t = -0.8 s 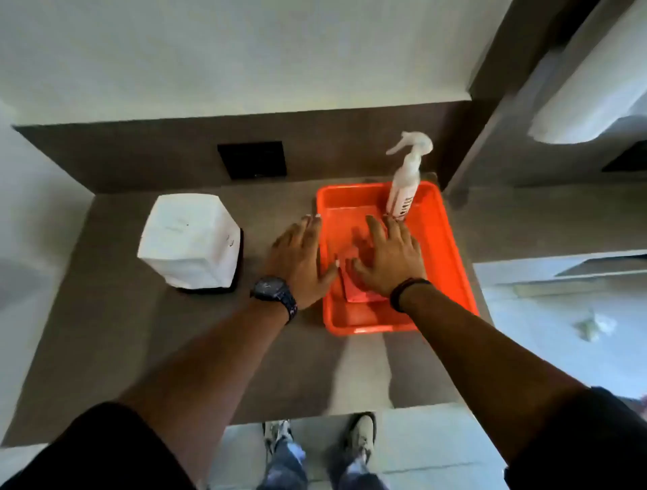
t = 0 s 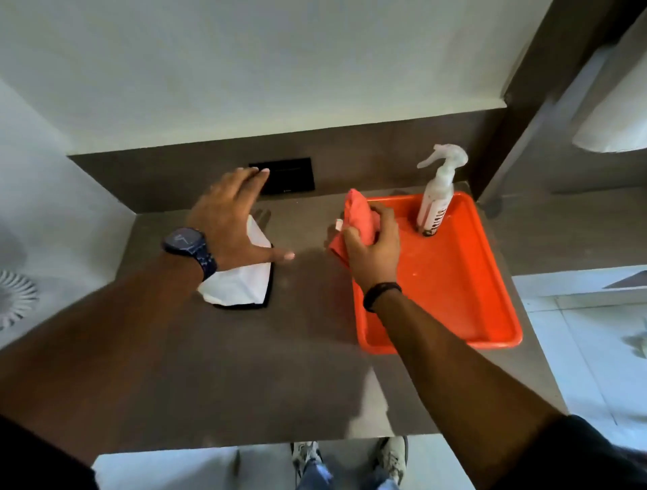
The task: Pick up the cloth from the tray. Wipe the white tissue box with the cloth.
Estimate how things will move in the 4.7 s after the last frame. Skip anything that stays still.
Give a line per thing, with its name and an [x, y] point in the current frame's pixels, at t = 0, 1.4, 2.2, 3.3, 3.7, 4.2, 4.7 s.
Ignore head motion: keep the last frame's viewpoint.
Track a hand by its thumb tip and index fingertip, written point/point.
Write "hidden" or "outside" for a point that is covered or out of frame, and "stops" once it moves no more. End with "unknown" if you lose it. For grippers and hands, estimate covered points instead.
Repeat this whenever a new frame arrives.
red-orange cloth: [356, 224] [255, 244] [261, 254] [198, 230] [211, 230] [296, 240] [298, 239]
white tissue box: [237, 265] [229, 260] [217, 259] [197, 268] [205, 264] [217, 253] [215, 249]
left hand: [294, 255]/[265, 170] [238, 292]/[238, 214] [233, 294]/[222, 206] [215, 279]/[197, 220] [219, 280]/[197, 222] [217, 294]/[221, 195] [250, 229]/[210, 197]
right hand: [344, 230]/[359, 212] [254, 243]/[255, 229] [286, 222]/[269, 227] [193, 254]/[196, 236] [211, 252]/[209, 231] [311, 203]/[304, 213] [314, 205]/[304, 216]

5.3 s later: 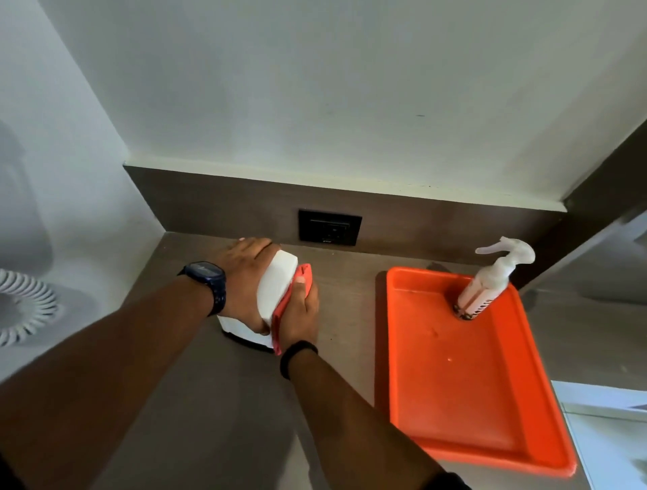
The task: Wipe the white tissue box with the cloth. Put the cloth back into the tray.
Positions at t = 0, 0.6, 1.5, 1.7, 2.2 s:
red-orange cloth: [291, 299] [289, 296] [293, 307] [302, 302] [438, 292]
white tissue box: [259, 301] [257, 302] [254, 303] [255, 301] [247, 287]
left hand: [269, 333]/[277, 253] [272, 332]/[279, 249] [276, 329]/[271, 248] [277, 328]/[276, 245] [371, 325]/[362, 249]
right hand: [300, 275]/[305, 266] [294, 273]/[300, 266] [298, 269]/[287, 274] [310, 268]/[292, 272] [449, 263]/[437, 258]

